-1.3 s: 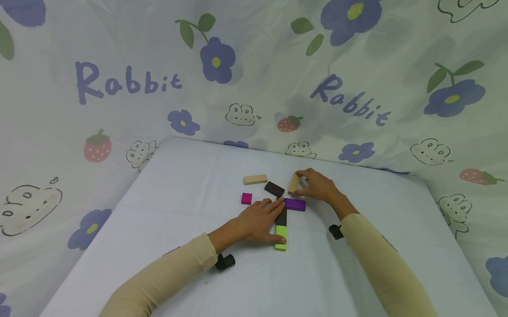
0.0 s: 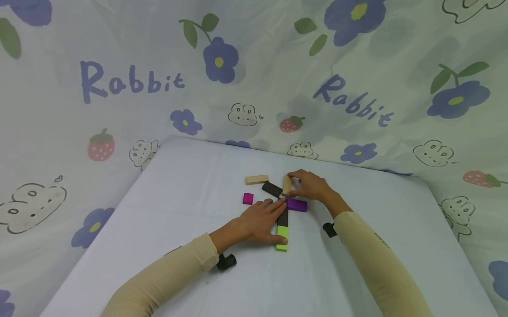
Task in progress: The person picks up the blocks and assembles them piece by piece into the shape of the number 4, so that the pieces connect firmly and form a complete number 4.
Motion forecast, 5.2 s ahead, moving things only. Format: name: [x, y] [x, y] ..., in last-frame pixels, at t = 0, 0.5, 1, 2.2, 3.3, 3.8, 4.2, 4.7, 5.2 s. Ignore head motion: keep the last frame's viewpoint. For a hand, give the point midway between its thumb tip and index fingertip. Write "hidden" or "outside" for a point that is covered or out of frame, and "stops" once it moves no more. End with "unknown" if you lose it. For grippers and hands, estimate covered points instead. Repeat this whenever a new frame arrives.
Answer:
right hand: [279, 185] [278, 186] [276, 186] [277, 188] [276, 188] [276, 186] [279, 186] [279, 198] [277, 206]

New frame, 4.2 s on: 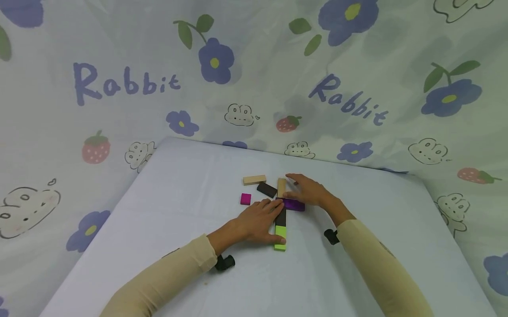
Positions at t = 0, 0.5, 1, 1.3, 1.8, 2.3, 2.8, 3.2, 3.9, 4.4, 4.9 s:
right hand: [276, 186] [277, 198] [274, 206] [273, 207] unknown

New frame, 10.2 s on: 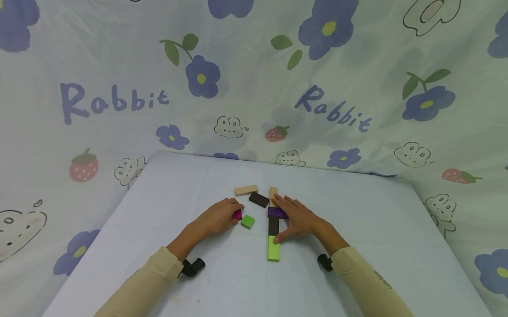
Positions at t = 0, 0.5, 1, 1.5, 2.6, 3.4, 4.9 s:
left hand: [232, 217] [234, 214] [232, 203] [233, 196] [249, 196] [249, 199] [253, 202]

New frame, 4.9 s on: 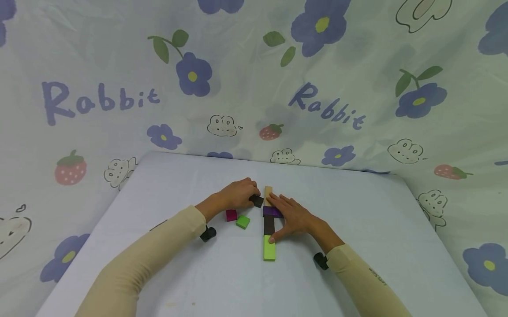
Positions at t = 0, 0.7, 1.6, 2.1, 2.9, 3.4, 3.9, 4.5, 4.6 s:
left hand: [248, 201] [246, 199] [247, 205] [248, 212] stops

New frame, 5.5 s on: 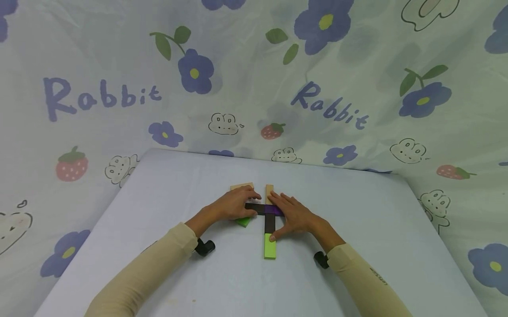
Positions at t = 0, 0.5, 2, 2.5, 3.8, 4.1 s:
left hand: [250, 208] [250, 203] [231, 205] [225, 209] stops

